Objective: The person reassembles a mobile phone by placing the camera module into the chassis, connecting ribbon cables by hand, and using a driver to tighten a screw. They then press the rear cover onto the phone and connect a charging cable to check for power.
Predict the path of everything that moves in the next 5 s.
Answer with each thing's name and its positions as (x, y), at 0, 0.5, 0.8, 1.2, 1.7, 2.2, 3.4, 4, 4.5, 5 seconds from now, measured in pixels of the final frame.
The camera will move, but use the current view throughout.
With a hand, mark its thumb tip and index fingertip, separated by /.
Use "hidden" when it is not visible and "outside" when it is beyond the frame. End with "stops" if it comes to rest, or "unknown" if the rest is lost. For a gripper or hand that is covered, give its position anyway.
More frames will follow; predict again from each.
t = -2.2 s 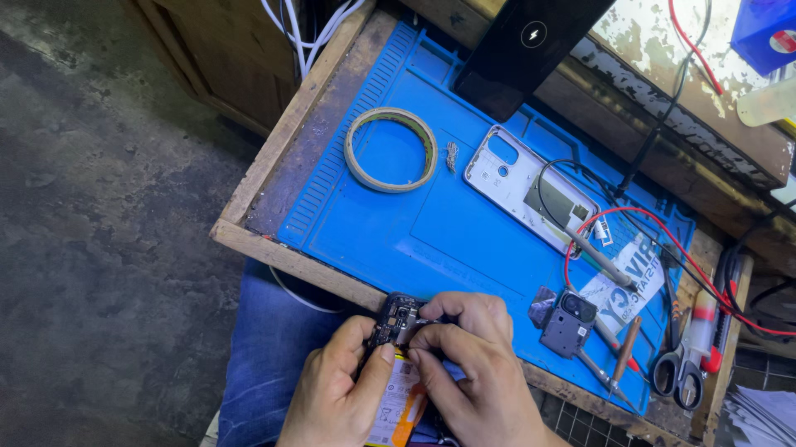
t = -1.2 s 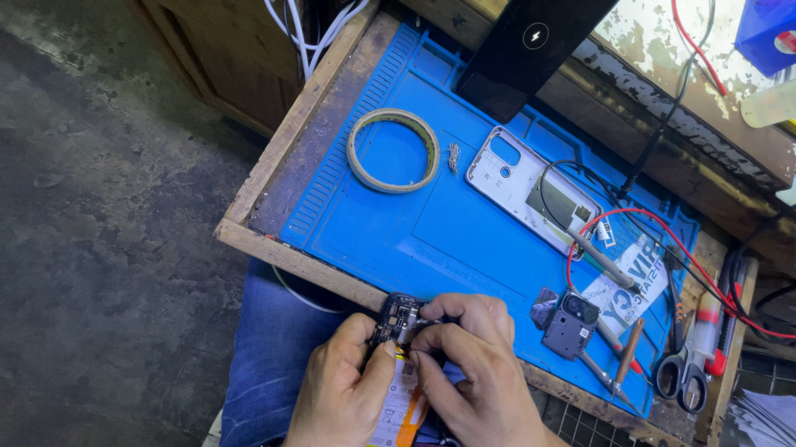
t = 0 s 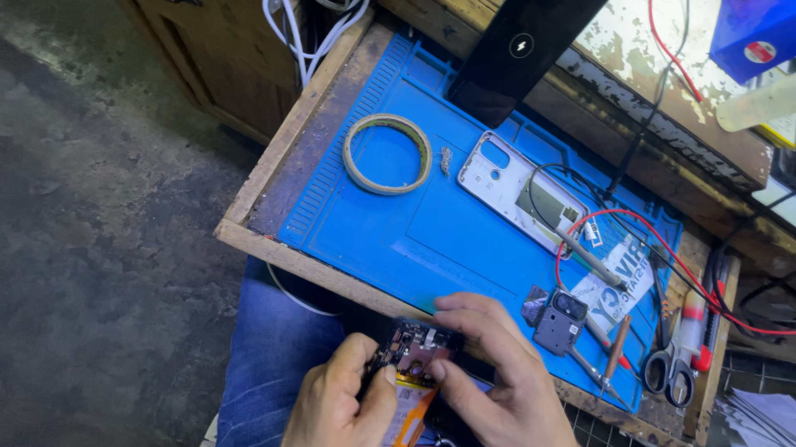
opened phone chassis with battery: (405, 392) (405, 413) (406, 420) (407, 424) (413, 435) (412, 438) (392, 415) (398, 430) (386, 421) (382, 421)
left hand: (389, 368)/(381, 367) (397, 403)/(388, 388) (399, 417)/(391, 400) (399, 420)/(393, 403) (402, 425)/(402, 396) (406, 435)/(401, 408) (379, 411)/(379, 403) (370, 386)/(370, 391) (362, 379)/(369, 364) (355, 378)/(371, 336)
right hand: (441, 368)/(440, 322) (418, 403)/(417, 338) (418, 410)/(425, 359) (413, 413)/(422, 376) (426, 409)/(418, 391) (428, 413)/(419, 398) (411, 411)/(405, 402) (565, 340)/(595, 320) (552, 322)/(589, 291) (587, 325)/(608, 305)

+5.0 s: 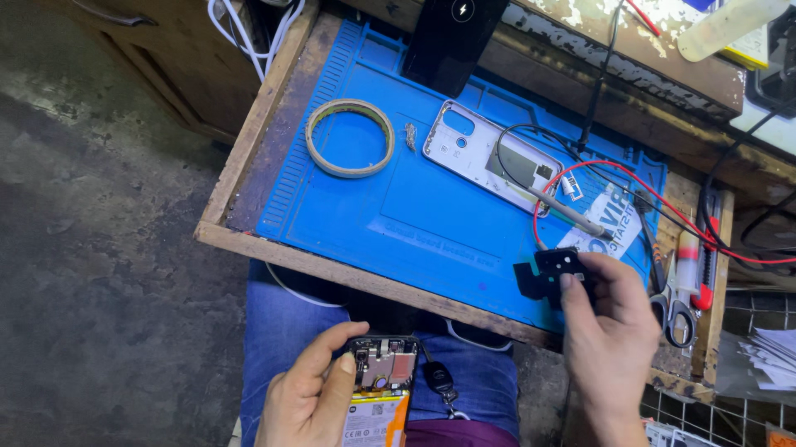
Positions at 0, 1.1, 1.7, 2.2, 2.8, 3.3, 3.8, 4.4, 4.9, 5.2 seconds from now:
opened phone chassis with battery: (377, 400) (370, 416) (369, 420) (371, 423) (373, 420) (372, 421) (366, 429) stops
black camera module cover: (555, 274) (390, 377) (390, 376) (386, 371) (395, 356) (388, 354) (375, 361) (374, 359) (389, 343) (385, 346)
left hand: (345, 362)/(357, 321) (349, 368)/(367, 335) (352, 371)/(369, 342) (352, 371)/(369, 342) (355, 366)/(372, 337) (353, 367)/(371, 338) (352, 368)/(369, 341) (354, 370)/(371, 344) (350, 369)/(368, 344) (347, 367)/(364, 343)
right hand: (565, 278)/(583, 255) (416, 369)/(405, 351) (416, 369)/(405, 352) (416, 367)/(404, 347) (434, 350)/(422, 330) (426, 350)/(416, 339) (386, 431)/(392, 350) (405, 389)/(396, 375) (414, 371)/(409, 361) (413, 374)/(407, 360)

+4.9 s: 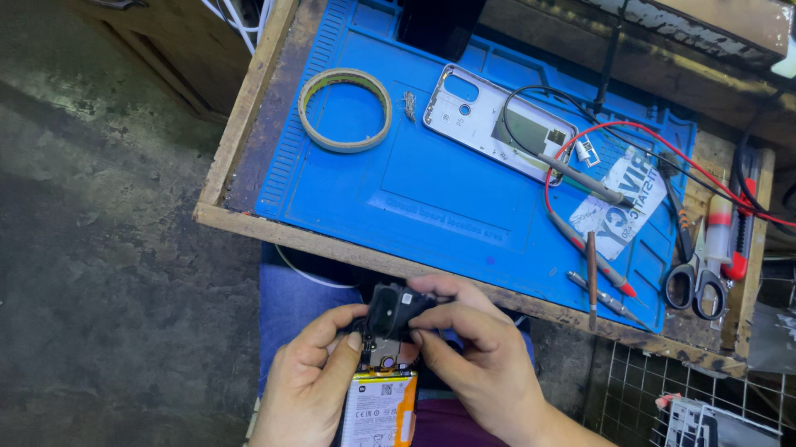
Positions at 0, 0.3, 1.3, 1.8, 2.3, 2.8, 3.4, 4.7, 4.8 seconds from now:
black camera module cover: (397, 313) (393, 316) (393, 339) (393, 347) (387, 344) (391, 345) (388, 344) (385, 350) (383, 349)
left hand: (359, 338)/(377, 315) (356, 337)/(373, 313) (353, 342)/(371, 319) (352, 344)/(370, 316) (353, 345)/(370, 320) (354, 346)/(373, 317) (356, 349)/(370, 307) (358, 360)/(377, 318) (366, 366)/(374, 315)
right hand: (421, 339)/(415, 329) (420, 342)/(413, 328) (415, 384)/(407, 362) (412, 391)/(410, 369) (407, 391)/(403, 374) (412, 395)/(407, 379) (392, 394)/(390, 370) (397, 396)/(392, 365) (404, 390)/(394, 362)

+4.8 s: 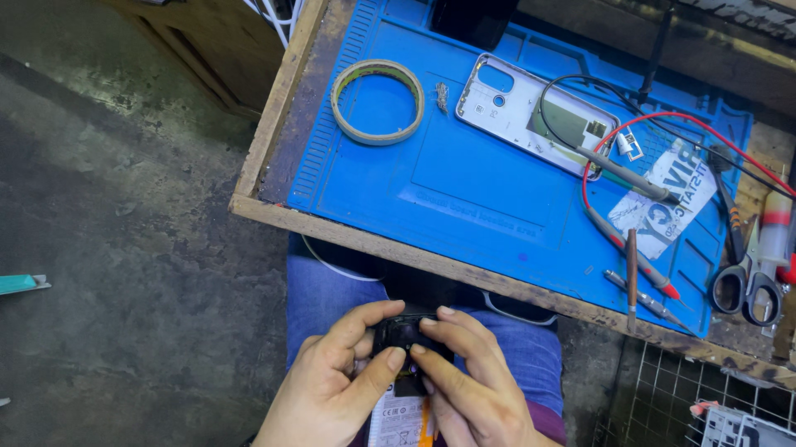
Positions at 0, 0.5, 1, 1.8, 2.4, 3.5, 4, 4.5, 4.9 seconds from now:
black camera module cover: (409, 340) (412, 338) (412, 337) (412, 341) (412, 339) (401, 351) (395, 360) (395, 351) (402, 341)
left hand: (392, 356)/(400, 306) (397, 351)/(403, 301) (394, 349)/(402, 301) (372, 385)/(401, 303) (388, 377)/(404, 305) (376, 355)/(383, 320) (367, 370)/(369, 335) (402, 361)/(402, 338) (417, 347)/(419, 328)
right hand: (430, 381)/(420, 353) (420, 380)/(419, 356) (431, 363)/(427, 344) (434, 369)/(424, 333) (447, 387)/(419, 330) (452, 355)/(436, 324) (440, 354)/(432, 343) (434, 368)/(423, 344) (436, 360)/(422, 330)

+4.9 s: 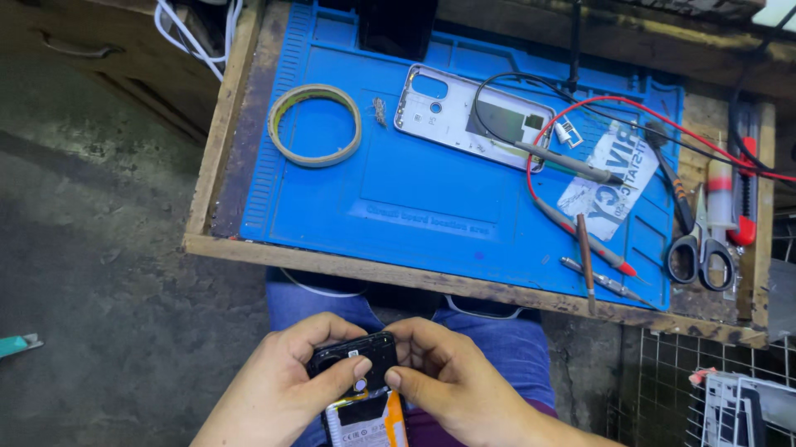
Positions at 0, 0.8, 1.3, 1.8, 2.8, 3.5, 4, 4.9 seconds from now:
opened phone chassis with battery: (363, 404) (357, 353) (391, 371) (388, 347) (388, 353) (388, 367) (386, 377) (380, 385)
black camera module cover: (353, 364) (355, 354) (388, 353) (383, 343) (389, 334) (379, 341) (373, 351) (370, 355)
silver precision screwdriver: (604, 282) (604, 282) (597, 270) (638, 255) (483, 112) (415, 315) (415, 320) (418, 313)
left hand: (367, 367)/(371, 347) (328, 356)/(326, 338) (379, 352)/(368, 325) (371, 338)/(362, 323) (383, 334)/(363, 308) (390, 344)/(373, 311) (387, 348)/(371, 314) (384, 352)/(371, 325)
right hand: (388, 378)/(374, 348) (399, 362)/(394, 344) (605, 286)/(610, 251) (661, 293)/(650, 248) (468, 121)/(475, 117) (372, 328)/(367, 327) (375, 337)/(365, 333) (369, 342)/(361, 338)

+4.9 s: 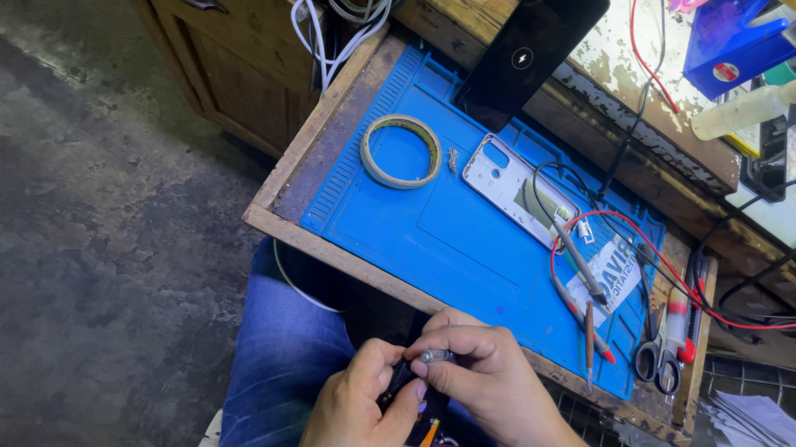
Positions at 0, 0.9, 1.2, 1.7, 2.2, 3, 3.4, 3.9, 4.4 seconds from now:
opened phone chassis with battery: (413, 413) (419, 412) (418, 412) (411, 415) (413, 346) (429, 259) (433, 271) (437, 263) (437, 263)
black camera module cover: (400, 382) (407, 379) (406, 377) (401, 378) (447, 319) (484, 285) (491, 293) (484, 283) (484, 283)
silver precision screwdriver: (438, 356) (443, 350) (431, 363) (425, 369) (559, 313) (587, 329) (589, 338) (573, 319) (525, 368)
left hand: (418, 384)/(407, 354) (420, 381)/(411, 352) (416, 383)/(407, 350) (406, 380)/(404, 343) (463, 306)/(467, 291) (507, 274)/(529, 237) (508, 292)/(539, 225) (507, 296)/(535, 251) (462, 393)/(477, 381)
right hand: (419, 369)/(410, 363) (422, 366)/(419, 358) (427, 375)/(421, 363) (428, 375)/(431, 357) (542, 315)/(544, 306) (559, 331)/(566, 326) (561, 328)/(568, 331) (557, 324)/(556, 322) (519, 385)/(505, 387)

